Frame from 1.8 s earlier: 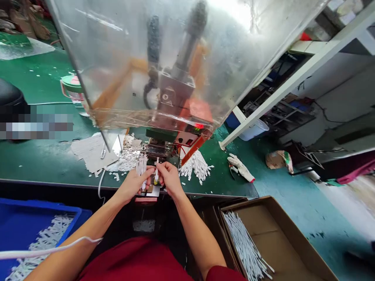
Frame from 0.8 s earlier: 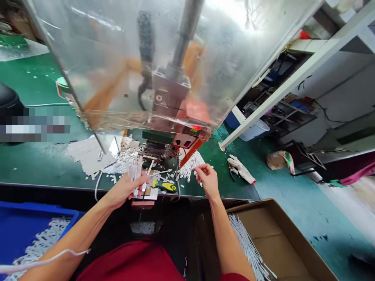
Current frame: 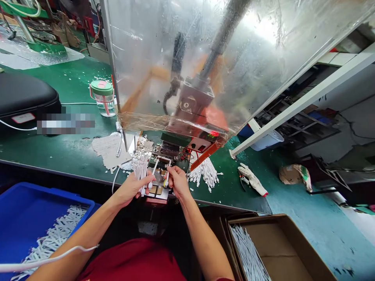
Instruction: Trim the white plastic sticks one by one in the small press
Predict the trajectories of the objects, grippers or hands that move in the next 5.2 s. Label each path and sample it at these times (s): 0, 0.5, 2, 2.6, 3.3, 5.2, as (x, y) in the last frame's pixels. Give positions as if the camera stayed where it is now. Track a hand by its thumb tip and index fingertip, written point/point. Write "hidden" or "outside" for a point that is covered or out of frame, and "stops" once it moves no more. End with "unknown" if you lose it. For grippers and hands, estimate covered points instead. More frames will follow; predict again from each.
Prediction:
large bunch of white plastic sticks: (141, 172) (144, 174) (150, 174) (138, 173) (139, 173) (132, 180)
white plastic stick: (168, 173) (169, 172) (161, 170) (149, 169) hidden hidden
white plastic stick: hidden hidden (215, 170) (220, 170) (170, 174) (149, 175)
left hand: (155, 175)/(153, 178) (158, 177)/(155, 178) (162, 177)/(157, 178) (152, 173)/(153, 170) (152, 173)/(152, 173) (149, 192)/(147, 191)
right hand: (168, 166)/(170, 173) (168, 165)/(171, 172) (214, 170)/(213, 171) (220, 169)/(220, 170) (172, 167)/(173, 174) unknown

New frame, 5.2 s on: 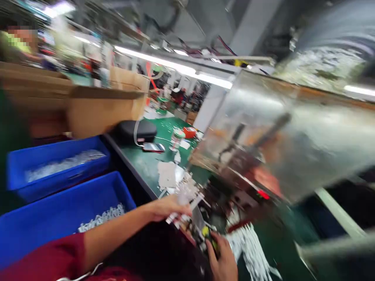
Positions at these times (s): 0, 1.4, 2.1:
large bunch of white plastic sticks: (183, 200) (155, 196) (136, 194)
white plastic stick: (195, 203) (164, 196) (146, 193)
left hand: (193, 217)/(188, 217) (163, 201)/(162, 205) (144, 198)/(144, 201)

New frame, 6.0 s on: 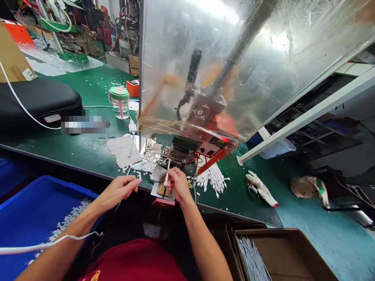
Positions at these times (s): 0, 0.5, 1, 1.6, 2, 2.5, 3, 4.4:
white plastic stick: (167, 173) (165, 172) (165, 172) (165, 173) (163, 174) (148, 185) (141, 186) hidden
white plastic stick: hidden hidden hidden (220, 174) (221, 175) (183, 181) (166, 174) hidden
left hand: (142, 180)/(135, 191) (134, 182)/(129, 192) (154, 175)/(156, 175) (171, 167)/(166, 173) (171, 167)/(164, 174) (156, 172)/(151, 181) (148, 172)/(144, 182) unknown
right hand: (168, 170)/(170, 177) (165, 165)/(167, 172) (165, 165)/(166, 172) (221, 176)/(219, 177) (222, 172)/(221, 174) (184, 176)/(184, 177) (168, 164)/(169, 172) (214, 179)/(211, 180)

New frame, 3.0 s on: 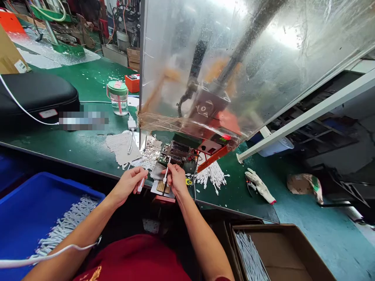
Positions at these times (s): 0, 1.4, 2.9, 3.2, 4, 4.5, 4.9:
small bunch of white plastic sticks: hidden hidden (139, 179) (146, 177) (165, 167) (154, 177) (145, 180)
white plastic stick: hidden (217, 178) (168, 171) (168, 171) (170, 167) hidden hidden
right hand: (169, 162)/(170, 170) (214, 177)/(211, 178) (169, 163)/(171, 171) (170, 163)/(171, 171) (220, 175)/(218, 176) (220, 170)/(219, 171) (212, 172)/(212, 172)

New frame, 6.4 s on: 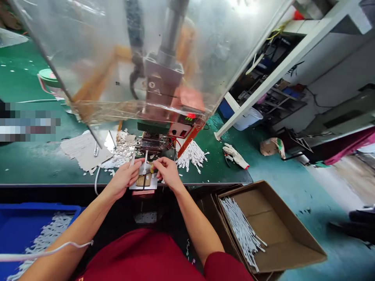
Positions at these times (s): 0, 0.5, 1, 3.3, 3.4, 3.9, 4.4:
small bunch of white plastic sticks: (132, 165) (142, 161) (120, 175) (139, 169) (131, 168) (117, 178) (117, 180)
white plastic stick: hidden (195, 153) (188, 164) (148, 163) (139, 164) hidden hidden
white plastic stick: hidden hidden hidden hidden (194, 159) (150, 165) (149, 164)
left hand: (144, 161)/(146, 161) (152, 157)/(149, 163) (130, 163)/(127, 173) (149, 165)/(145, 174) (143, 165)/(140, 175) (126, 165)/(127, 171) (128, 164)/(123, 177)
right hand: (156, 160)/(157, 164) (195, 152)/(194, 154) (186, 159)/(188, 159) unknown

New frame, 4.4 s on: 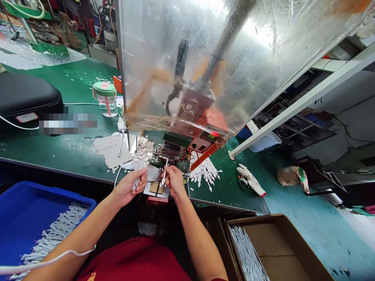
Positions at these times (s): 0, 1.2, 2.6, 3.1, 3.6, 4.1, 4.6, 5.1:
small bunch of white plastic sticks: (137, 182) (161, 168) (141, 180) (142, 182) (155, 168) (162, 170) (150, 171) (145, 171)
white plastic stick: hidden (213, 171) (167, 174) (167, 172) (167, 173) (168, 170) (157, 171) (153, 172)
white plastic stick: hidden hidden hidden hidden hidden (212, 170) (204, 179) (170, 172)
left hand: (148, 169)/(142, 181) (169, 167)/(165, 174) (150, 168)/(146, 179) (152, 168)/(149, 181) (167, 171)/(166, 171) (173, 170)/(167, 176) (161, 172)/(158, 179) (156, 173)/(156, 173)
right hand: (165, 166)/(167, 172) (213, 171)/(212, 173) (168, 166)/(169, 173) (167, 166)/(169, 173) (170, 167)/(170, 173) (212, 170)/(213, 172) (205, 171)/(205, 175) (171, 167)/(173, 173)

